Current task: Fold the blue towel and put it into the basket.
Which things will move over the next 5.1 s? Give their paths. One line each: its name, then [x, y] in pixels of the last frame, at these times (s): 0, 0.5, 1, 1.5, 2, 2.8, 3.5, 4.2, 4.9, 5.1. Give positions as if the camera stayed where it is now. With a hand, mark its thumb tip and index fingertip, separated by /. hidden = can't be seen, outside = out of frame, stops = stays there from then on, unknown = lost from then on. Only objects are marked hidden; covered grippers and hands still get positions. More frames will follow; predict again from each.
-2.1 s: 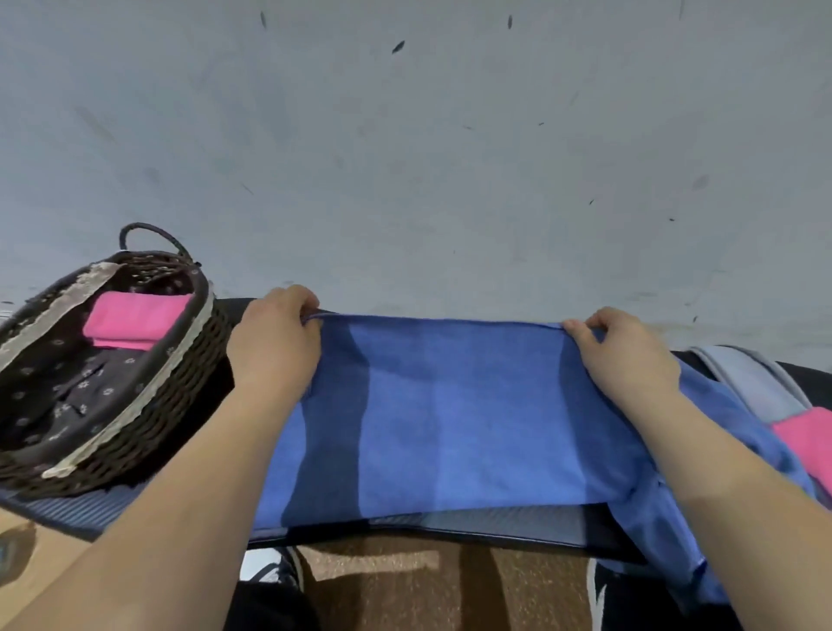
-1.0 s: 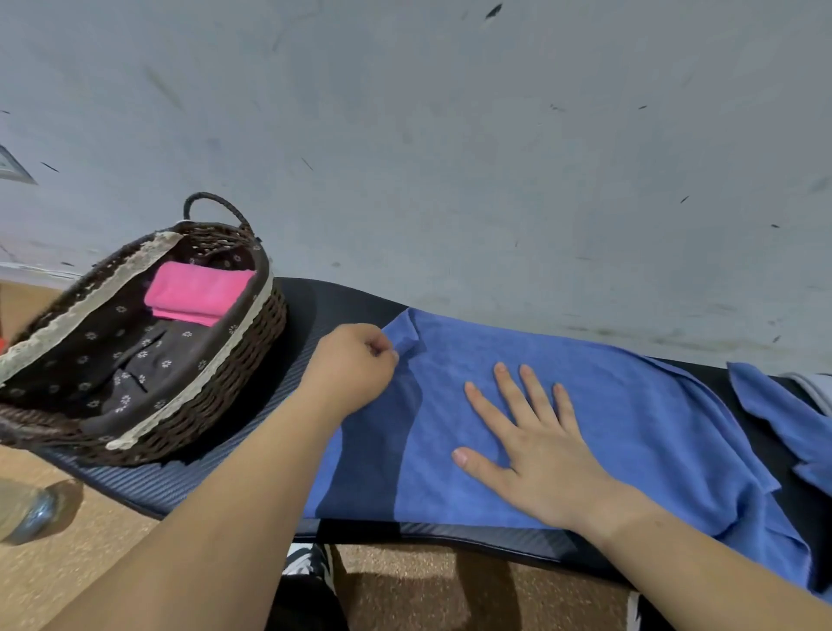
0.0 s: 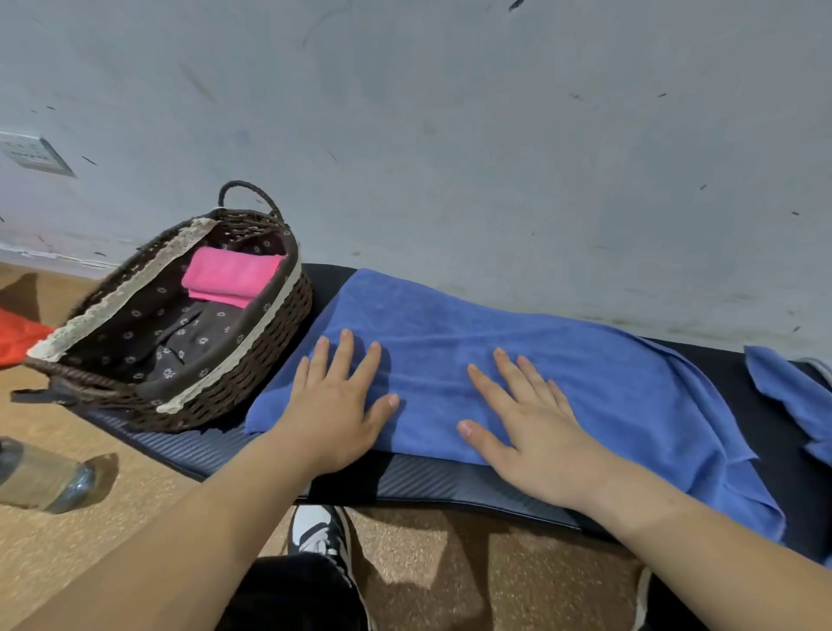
blue towel: [501, 397] [493, 393] [534, 389] [576, 396] [622, 415] [564, 414] [556, 411] [554, 420] [543, 424] [549, 428]
left hand: [395, 395]/[376, 339] [631, 477]/[616, 434] [688, 397]/[682, 361] [773, 297]/[801, 308] [757, 297]/[777, 283] [588, 477]/[564, 424] [528, 506]/[524, 503] [398, 426]/[406, 411] [338, 406]/[288, 440] [383, 417]/[368, 381]
right hand: [463, 422]/[469, 363] [725, 434]/[786, 470] [783, 377]/[795, 386] [756, 449]/[790, 467] outside [619, 474]/[618, 420] [570, 484]/[568, 414] [480, 470]/[477, 408] [439, 494]/[421, 441] [459, 480]/[447, 419]

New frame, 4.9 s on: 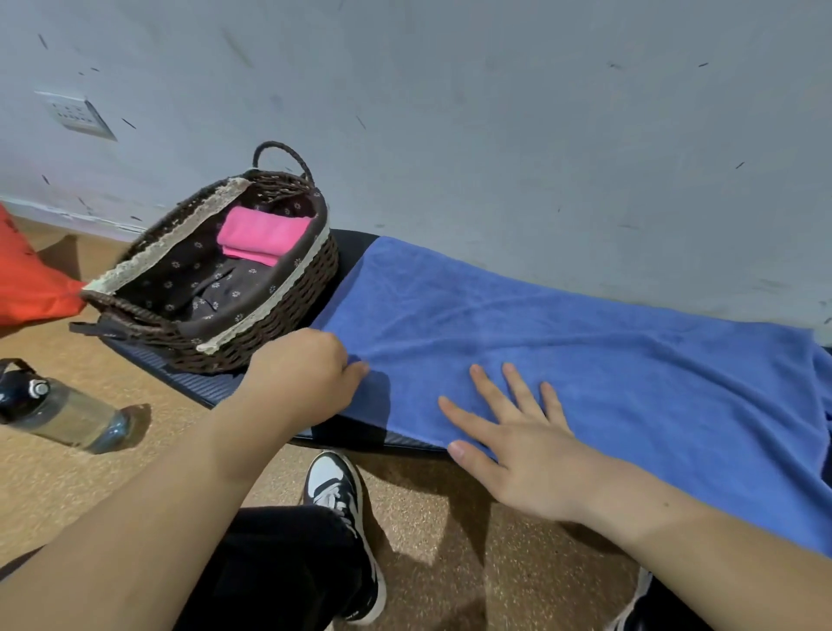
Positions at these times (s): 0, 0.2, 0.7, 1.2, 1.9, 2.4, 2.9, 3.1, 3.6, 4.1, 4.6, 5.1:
blue towel: [559, 384] [564, 388] [561, 385] [541, 371] [565, 383] [569, 387] [644, 408] [640, 412] [593, 401] [534, 390] [496, 365] [506, 373]
left hand: [361, 358]/[315, 385] [404, 370]/[391, 338] [515, 386]/[506, 342] [739, 442]/[745, 387] [819, 486]/[817, 421] outside/[831, 510] outside outside [593, 425]/[571, 439] [468, 397]/[454, 412] [370, 368]/[363, 380] [369, 377]/[359, 375]
right hand: [454, 441]/[439, 395] [475, 428]/[465, 375] [571, 439]/[581, 366] [811, 409]/[831, 383] [823, 380]/outside outside outside outside [649, 268]/[641, 259] [521, 251]/[520, 253] [446, 240]/[446, 236] [454, 296]/[468, 273]

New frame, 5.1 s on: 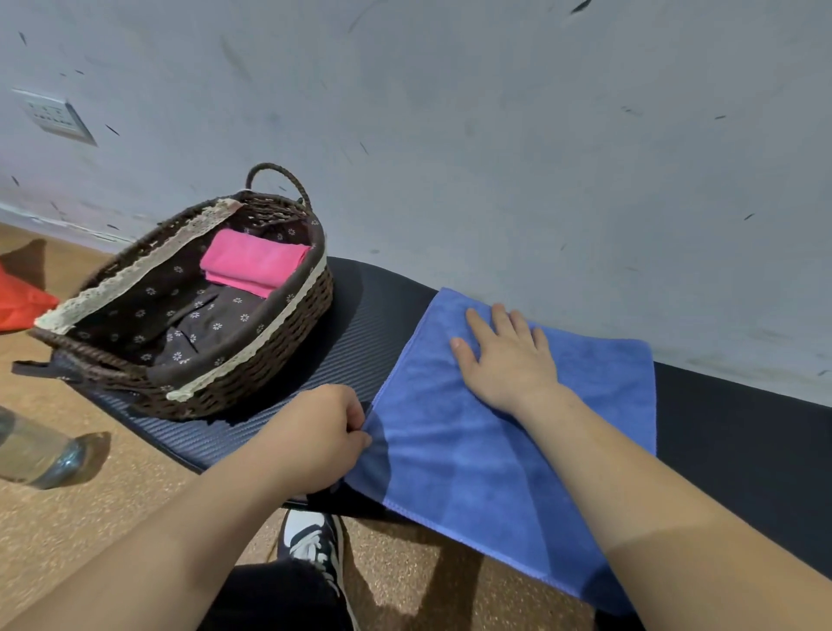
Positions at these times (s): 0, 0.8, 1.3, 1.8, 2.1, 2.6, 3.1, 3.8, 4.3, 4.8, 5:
blue towel: [514, 429] [516, 436] [582, 457] [606, 443] [621, 457] [626, 461] [645, 447] [629, 488] [603, 443] stops
left hand: [363, 430]/[353, 428] [501, 449]/[462, 397] [605, 529]/[566, 436] [597, 477]/[576, 401] [545, 521]/[531, 472] [505, 511]/[496, 516] [513, 453]/[510, 455] [489, 411]/[495, 421] [491, 350]/[504, 355] [511, 388]/[501, 379] [521, 366]/[509, 364]
right hand: [458, 340]/[471, 313] [539, 382]/[560, 342] [650, 495]/[673, 440] [655, 493]/[678, 425] [657, 527]/[673, 452] [679, 614]/[724, 586] [792, 582]/[791, 574] [783, 495]/[786, 501] [716, 423]/[719, 422] [651, 444]/[653, 391] [632, 471]/[646, 402]

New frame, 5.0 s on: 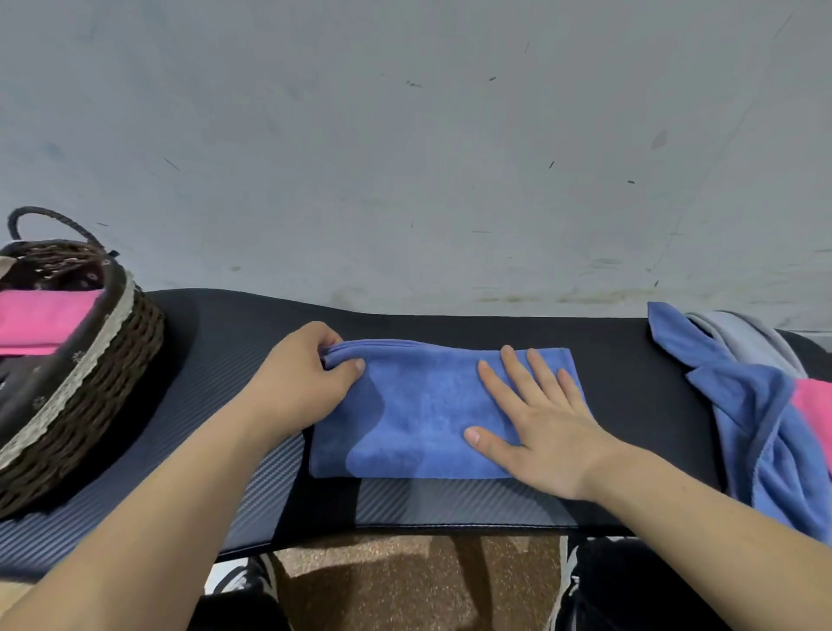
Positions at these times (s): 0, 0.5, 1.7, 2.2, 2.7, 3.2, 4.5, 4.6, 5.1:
blue towel: [449, 410] [448, 411] [524, 409] [510, 413] [506, 407] [494, 412] [475, 408] [471, 412] [500, 421]
left hand: [355, 359]/[343, 361] [381, 336]/[371, 334] [507, 414]/[498, 357] [504, 418]/[479, 365] [470, 388]/[446, 384] [491, 410]/[495, 343] [437, 420]/[465, 366] [429, 459]/[468, 399] [541, 480]/[529, 403]
right hand: [471, 429]/[481, 360] [477, 406]/[484, 350] [547, 376]/[560, 375] [521, 433]/[522, 364] [537, 448]/[530, 370] [504, 464]/[511, 363] [494, 458]/[496, 345] [497, 459]/[493, 362] [541, 377]/[515, 376]

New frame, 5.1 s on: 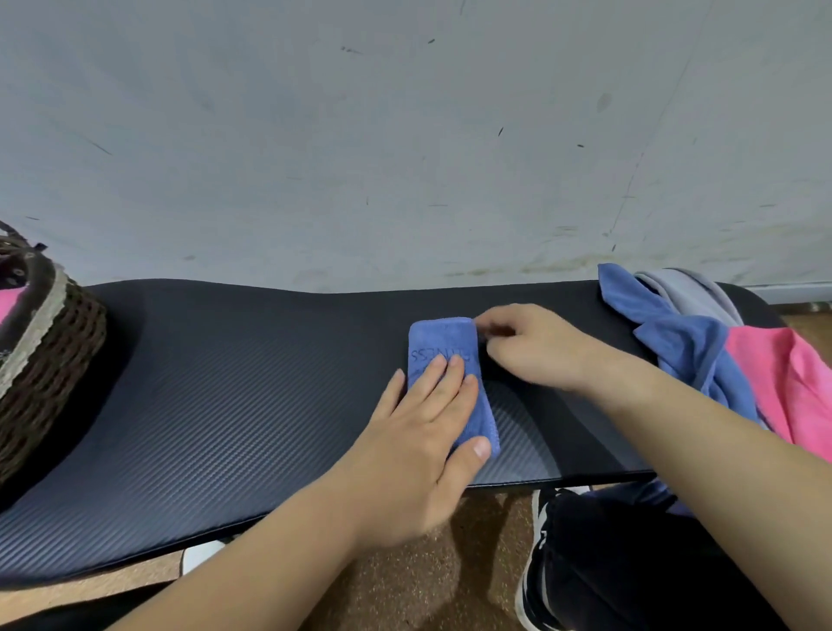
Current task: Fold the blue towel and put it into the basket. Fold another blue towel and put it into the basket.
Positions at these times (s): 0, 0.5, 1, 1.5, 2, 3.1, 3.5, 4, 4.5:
blue towel: [451, 388] [457, 388] [431, 352] [322, 372] [94, 373] [6, 362] outside outside outside
left hand: [486, 439]/[477, 367] [481, 402]/[435, 398] [415, 393]/[429, 337] [273, 403]/[242, 319] outside outside outside outside [355, 354]/[368, 323]
right hand: [491, 343]/[467, 343] [474, 333]/[472, 345] [468, 380]/[446, 296] [360, 402]/[378, 360] [108, 373]/[149, 374] outside outside outside [375, 326]/[379, 346]

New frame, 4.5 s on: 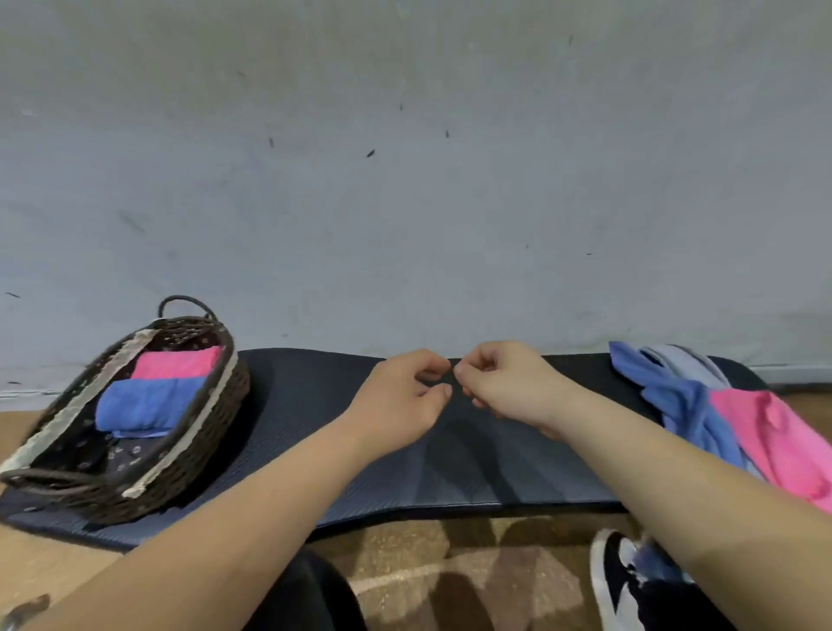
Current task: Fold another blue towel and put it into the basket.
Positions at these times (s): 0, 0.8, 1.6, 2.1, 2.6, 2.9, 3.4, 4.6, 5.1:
blue towel: [686, 410] [728, 453] [686, 434] [578, 421] [513, 427] [536, 436] [438, 433] [437, 436] [473, 429]
left hand: [446, 387]/[452, 370] [653, 434]/[651, 406] [561, 385]/[570, 341] [503, 301]/[503, 311] [365, 301]/[373, 305] [353, 355]/[355, 366] [323, 366]/[321, 369] [383, 418]/[370, 387] [539, 442]/[516, 446]
right hand: [459, 370]/[459, 383] [699, 406]/[715, 415] [566, 373]/[561, 389] [528, 397]/[533, 401] [552, 359]/[546, 380] [551, 348]/[578, 368] [481, 360]/[489, 372] [474, 398]/[470, 382] [578, 467]/[585, 452]

